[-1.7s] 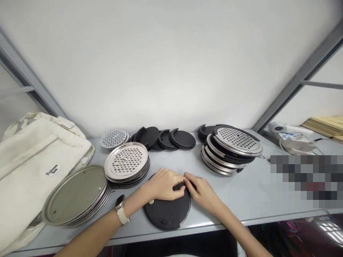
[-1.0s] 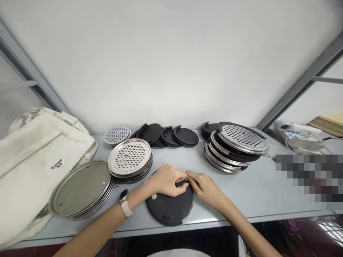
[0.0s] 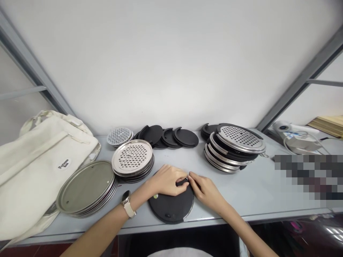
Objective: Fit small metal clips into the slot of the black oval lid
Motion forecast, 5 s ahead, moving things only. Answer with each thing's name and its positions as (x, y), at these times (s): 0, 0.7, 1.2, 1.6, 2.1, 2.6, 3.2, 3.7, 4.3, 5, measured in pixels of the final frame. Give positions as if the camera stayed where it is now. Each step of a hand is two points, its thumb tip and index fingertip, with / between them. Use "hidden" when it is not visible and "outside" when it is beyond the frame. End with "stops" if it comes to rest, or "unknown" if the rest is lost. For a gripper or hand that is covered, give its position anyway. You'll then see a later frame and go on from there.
small metal clip: (188, 177) (188, 178) (188, 178) (192, 175) (195, 169) (189, 177) stops
right hand: (189, 178)/(190, 185) (190, 180)/(191, 188) (190, 181)/(192, 189) (196, 175)/(193, 180) (199, 173)/(196, 179) (192, 177)/(188, 173) (189, 182)/(184, 179) (189, 181)/(188, 183) (190, 181)/(192, 185) (189, 180)/(188, 184)

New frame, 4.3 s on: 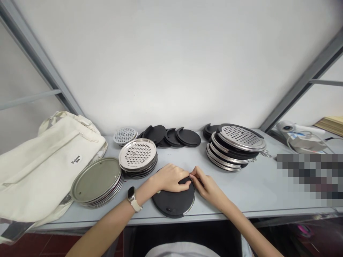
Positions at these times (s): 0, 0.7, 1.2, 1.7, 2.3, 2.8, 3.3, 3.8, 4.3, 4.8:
left hand: (189, 183)/(185, 179) (189, 183)/(184, 179) (188, 182)/(180, 183) stops

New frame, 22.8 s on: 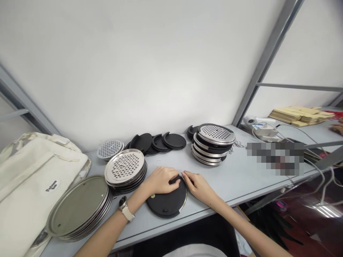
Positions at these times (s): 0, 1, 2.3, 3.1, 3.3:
left hand: (178, 181)/(172, 181) (178, 182)/(177, 180) stops

